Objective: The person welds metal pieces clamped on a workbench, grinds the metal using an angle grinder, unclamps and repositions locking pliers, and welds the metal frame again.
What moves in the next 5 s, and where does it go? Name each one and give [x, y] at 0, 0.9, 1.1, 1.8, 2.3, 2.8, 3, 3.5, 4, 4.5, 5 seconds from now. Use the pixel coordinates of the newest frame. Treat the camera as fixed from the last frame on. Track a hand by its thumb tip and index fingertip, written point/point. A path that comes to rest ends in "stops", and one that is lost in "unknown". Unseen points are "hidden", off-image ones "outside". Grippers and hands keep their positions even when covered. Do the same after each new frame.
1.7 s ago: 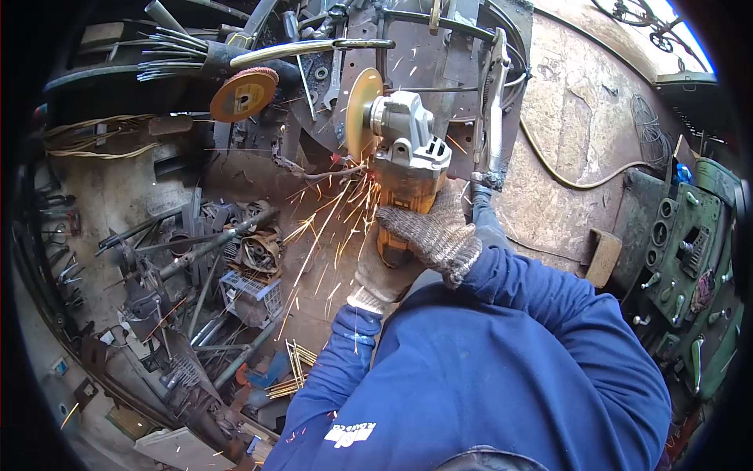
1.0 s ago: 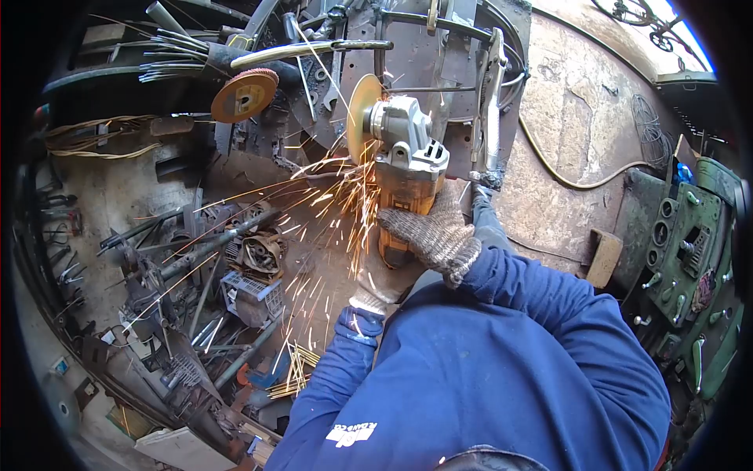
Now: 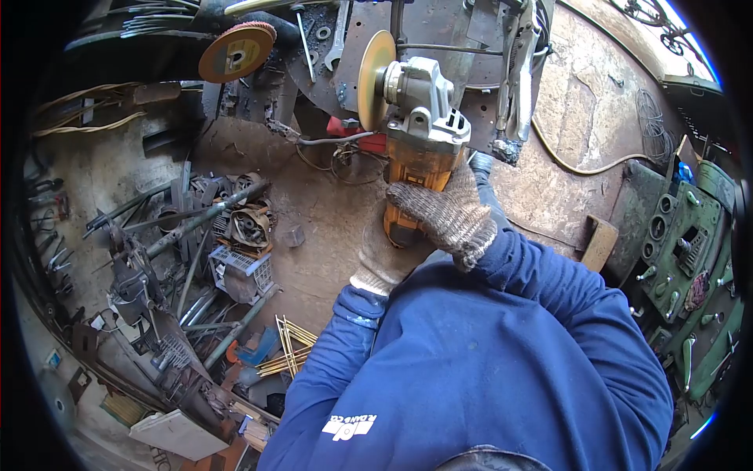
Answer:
orange and silver angle grinder: [421, 144] [421, 136] [423, 138] [470, 167] [669, 208] [640, 114] [608, 95] [537, 53] hidden hidden hidden
left hand: [445, 239]/[414, 193] [442, 233]/[412, 190] [448, 232]/[417, 188] [439, 276]/[404, 238] [590, 283]/[587, 219] [618, 199]/[599, 180] [594, 179]/[572, 161] [541, 171]/[514, 162] [568, 264]/[547, 275] [565, 249]/[548, 260] [525, 257]/[510, 265]
right hand: [387, 194]/[411, 144] [387, 189]/[407, 142] [388, 189]/[408, 142] [407, 274]/[452, 171] [698, 222]/[670, 164] [659, 112]/[629, 97] [595, 99]/[587, 102] [530, 58]/[533, 56] [460, 1]/outside outside outside

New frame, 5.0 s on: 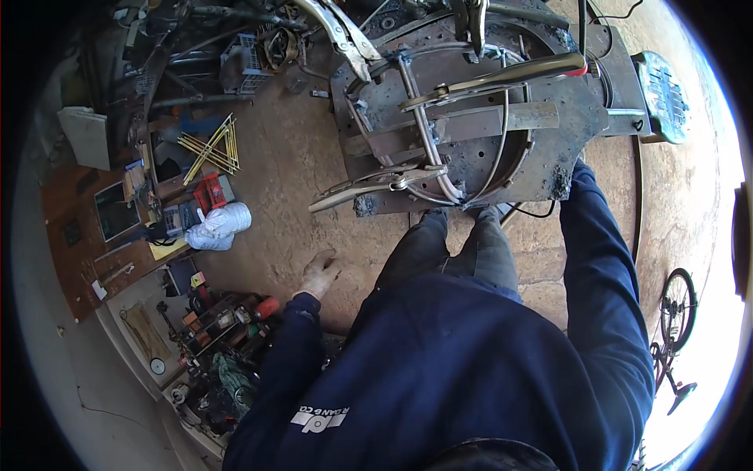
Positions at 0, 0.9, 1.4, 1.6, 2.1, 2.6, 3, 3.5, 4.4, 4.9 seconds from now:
silver locking pliers: [374, 185] [375, 188] [382, 184] [386, 185] [380, 210] [376, 233] [499, 255] [523, 187] [511, 168] [515, 166]
left hand: [340, 263]/[334, 256] [326, 183]/[352, 180] [337, 180]/[365, 184] [347, 176]/[376, 178] [354, 237]/[369, 244] [371, 280]/[440, 258] [503, 291]/[555, 270] [518, 193]/[567, 190] [520, 241]/[538, 183] [502, 196]/[553, 194]
right hand: [561, 121]/[571, 124] [343, 220]/[351, 203] [319, 186]/[331, 184] [308, 196]/[333, 186] [329, 270]/[338, 250] [330, 326]/[407, 313] [510, 314]/[584, 288] [528, 218]/[607, 181] [525, 169]/[594, 146] [541, 141]/[584, 118]

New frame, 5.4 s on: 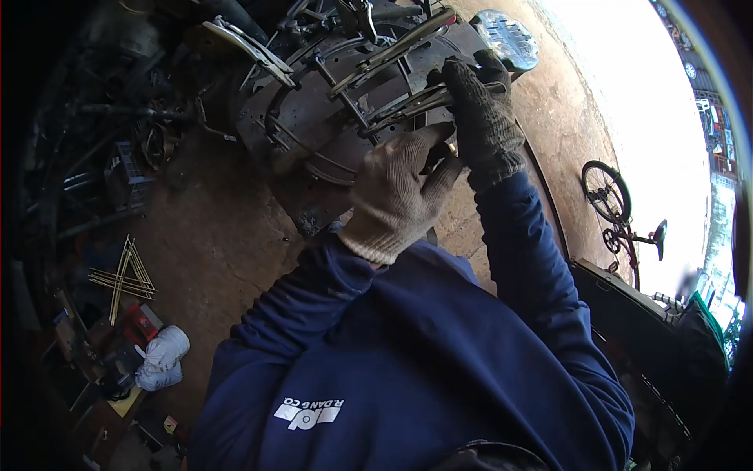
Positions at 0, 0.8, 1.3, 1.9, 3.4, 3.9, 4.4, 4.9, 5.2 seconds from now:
silver locking pliers: [433, 100] [455, 89] [458, 88] [451, 89] [452, 88] [446, 97] [440, 107] [432, 103] [429, 102]
left hand: [452, 170]/[449, 124] [443, 97]/[434, 84] [444, 100]/[430, 87] [434, 100]/[417, 88] [463, 99]/[444, 90] [440, 103]/[437, 93] [306, 142]/[295, 103] [318, 173]/[307, 141] [320, 174]/[311, 141]
right hand: [449, 69]/[471, 57] [485, 56]/[472, 66] [489, 63]/[472, 49] [477, 47]/[464, 50] [450, 93]/[460, 65] [457, 75]/[478, 64] [490, 73]/[475, 62] [480, 63]/[465, 56] [461, 65]/[461, 55]

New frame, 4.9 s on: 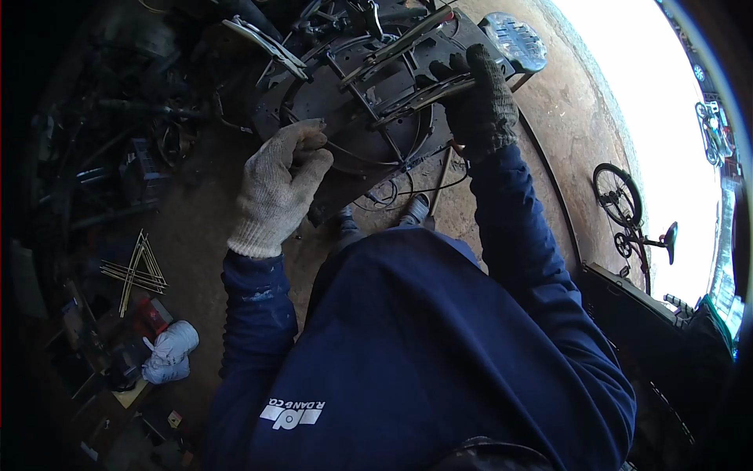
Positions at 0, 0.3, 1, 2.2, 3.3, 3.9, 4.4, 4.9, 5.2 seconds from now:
black welding electrode holder with rod: hidden hidden hidden hidden outside outside hidden [661, 99] [605, 175]
left hand: [327, 155]/[318, 126] [329, 156]/[321, 127] [340, 155]/[339, 137] [350, 105]/[349, 77] [312, 295]/[308, 289] [321, 304]/[317, 299] [326, 321]/[322, 313] [290, 196]/[299, 187] [330, 149]/[354, 150]
right hand: [478, 56]/[467, 52] [461, 59]/[462, 50] [517, 134]/[501, 135] [468, 168]/[469, 176] [485, 140]/[481, 148] outside unknown

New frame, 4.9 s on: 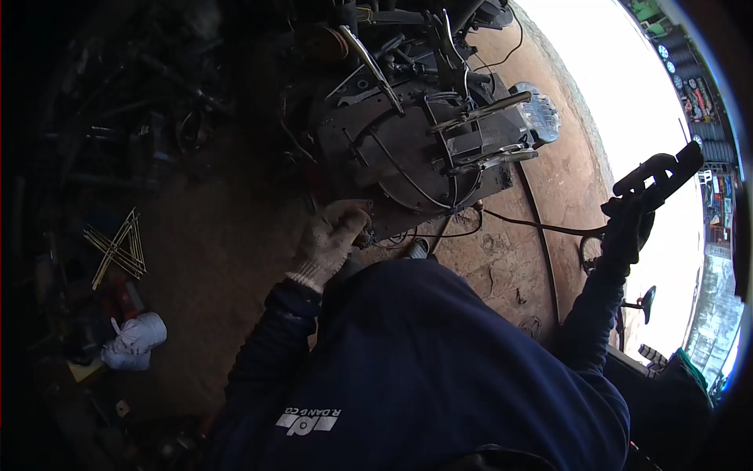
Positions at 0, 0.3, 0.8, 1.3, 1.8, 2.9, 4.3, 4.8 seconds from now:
black welding electrode holder with rod: [657, 180] [606, 239] [529, 228] [506, 235] [507, 232] [511, 216] [508, 203] [497, 204]
left hand: [362, 214]/[367, 207] [399, 181]/[415, 187] [396, 157]/[406, 170] [384, 145]/[414, 146] [387, 142]/[418, 148] [388, 147]/[398, 145] [387, 144]/[412, 152] [390, 151]/[410, 163]
right hand: [639, 199]/[637, 182] [575, 249]/[566, 234] [462, 244]/[472, 224] [434, 236]/[444, 226] [429, 227]/[437, 221] [449, 237]/[453, 209] [428, 197]/[445, 197] [436, 200]/[449, 194]

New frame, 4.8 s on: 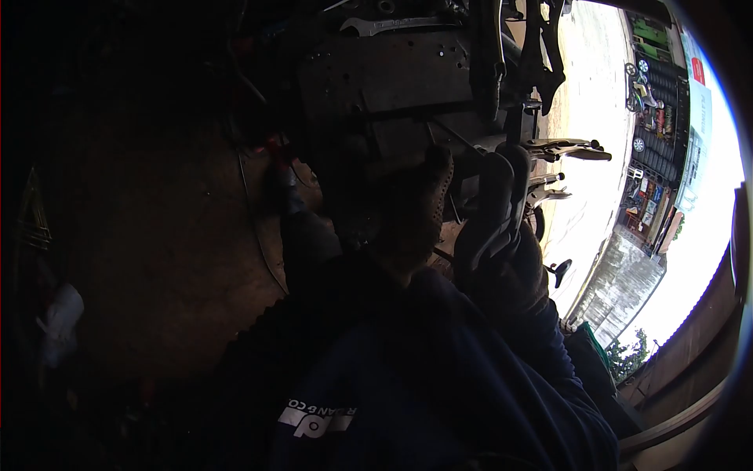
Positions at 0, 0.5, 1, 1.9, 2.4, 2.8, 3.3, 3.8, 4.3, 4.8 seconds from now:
black welding electrode holder with rod: [494, 206] [490, 204] [483, 204] [473, 203] [472, 203] [501, 217] [481, 210] [475, 206] [474, 203] [485, 205]
left hand: [447, 165]/[457, 179] [440, 153]/[462, 175] [476, 188]/[457, 171] [456, 196]/[460, 172] [464, 206]/[460, 169] [444, 151]/[475, 160] [418, 179]/[461, 176] [440, 165]/[458, 173] [463, 197]/[466, 183] [435, 156]/[454, 168]
right hand: [498, 266]/[482, 222] [498, 262]/[488, 214] [484, 261]/[483, 215] [473, 258]/[479, 202] [467, 254]/[485, 203] [477, 251]/[480, 230] [475, 247]/[479, 213] [470, 255]/[478, 206] [467, 256]/[478, 208] [473, 241]/[479, 207]

